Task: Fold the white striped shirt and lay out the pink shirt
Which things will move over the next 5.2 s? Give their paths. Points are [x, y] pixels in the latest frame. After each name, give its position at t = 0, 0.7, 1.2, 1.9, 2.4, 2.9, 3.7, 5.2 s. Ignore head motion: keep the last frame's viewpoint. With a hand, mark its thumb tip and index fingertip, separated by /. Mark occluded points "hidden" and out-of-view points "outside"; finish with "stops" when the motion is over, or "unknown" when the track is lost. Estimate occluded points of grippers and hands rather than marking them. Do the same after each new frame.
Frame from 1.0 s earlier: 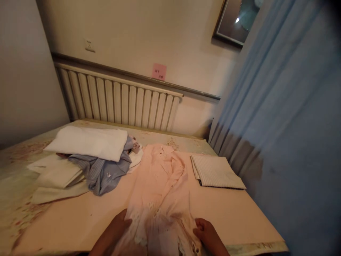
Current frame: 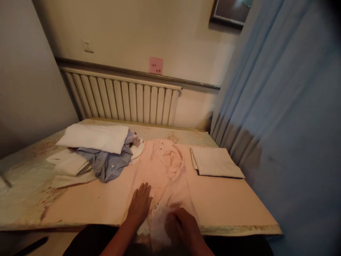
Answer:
left hand: [150, 197]/[150, 187] [150, 198]/[151, 187] [150, 198]/[151, 187] [151, 197]/[151, 187] [151, 198]/[152, 187] [152, 197]/[152, 186] [154, 208]/[155, 196] [165, 244]/[164, 249]
right hand: [175, 217]/[171, 218] [171, 202]/[168, 202] [222, 162]/[222, 160] [206, 185]/[205, 187] [195, 217]/[194, 221] [204, 205]/[205, 209] [208, 226]/[208, 229] [194, 201]/[193, 203]

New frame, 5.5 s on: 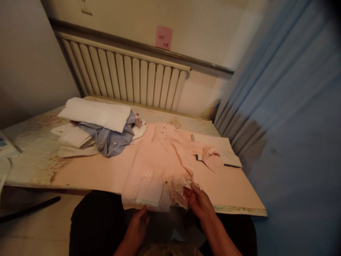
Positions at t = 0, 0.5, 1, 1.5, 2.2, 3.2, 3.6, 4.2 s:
pink button-up shirt: [161, 165] [162, 166] [163, 153] [166, 155] [168, 160] [163, 173] [164, 174] [163, 166]
left hand: [145, 206]/[147, 204] [141, 192]/[144, 190] [149, 167]/[148, 165] [146, 172]/[149, 171] [148, 165]/[144, 161] [130, 223]/[127, 202] [132, 222]/[131, 201] [153, 190]/[153, 187]
right hand: [190, 183]/[189, 185] [193, 181]/[191, 181] [191, 175]/[189, 175] [200, 185]/[199, 188] [198, 194]/[197, 197] [208, 214]/[208, 220] [208, 219]/[206, 221] [189, 205]/[187, 205]

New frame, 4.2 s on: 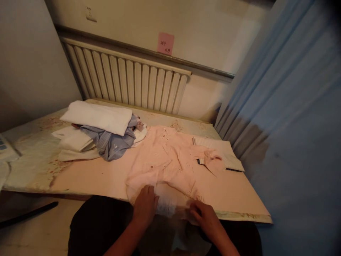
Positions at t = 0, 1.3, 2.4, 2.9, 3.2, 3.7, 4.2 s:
left hand: [156, 195]/[155, 192] [125, 213]/[124, 219] [130, 217]/[131, 209] [158, 214]/[159, 212] [162, 215]/[161, 210] [157, 216]/[155, 221] [145, 205]/[151, 208]
right hand: [192, 211]/[190, 212] [171, 180]/[166, 176] [181, 198]/[179, 199] [164, 227]/[158, 230] [178, 213]/[172, 215] [176, 177]/[172, 169] [169, 219]/[169, 218]

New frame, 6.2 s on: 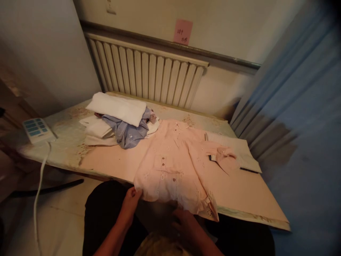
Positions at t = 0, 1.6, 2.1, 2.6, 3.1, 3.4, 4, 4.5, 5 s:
left hand: [142, 189]/[140, 187] [133, 180]/[137, 181] [139, 172]/[139, 176] [143, 177]/[142, 182] [152, 193]/[151, 195] [157, 178]/[156, 177] [155, 171]/[157, 172] [162, 168]/[164, 168] [165, 167]/[166, 159]
right hand: [176, 225]/[173, 223] [157, 179]/[158, 176] [141, 201]/[139, 198] [140, 217]/[134, 212] unknown

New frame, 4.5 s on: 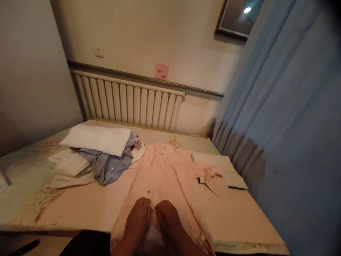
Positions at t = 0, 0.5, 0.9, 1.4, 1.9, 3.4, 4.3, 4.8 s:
left hand: [148, 206]/[151, 205] [153, 202]/[154, 191] [153, 202]/[154, 191] [153, 202]/[154, 191] [153, 202]/[154, 191] [152, 202]/[154, 192] [152, 203]/[153, 192] [154, 200]/[154, 186]
right hand: [160, 211]/[157, 212] [213, 190]/[210, 190] [202, 195]/[202, 200] [205, 202]/[201, 199] [215, 196]/[211, 195] [219, 153]/[217, 150] [168, 183]/[163, 173] [212, 209]/[212, 202]

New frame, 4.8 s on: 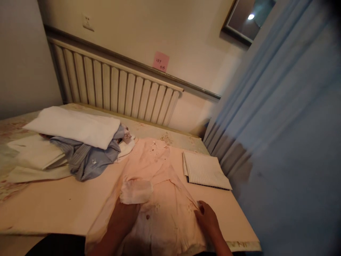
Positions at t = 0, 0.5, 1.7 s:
pink button-up shirt: [152, 193] [153, 195] [147, 185]
right hand: [198, 209]/[199, 202] [198, 213]/[200, 218] [172, 206]/[172, 207]

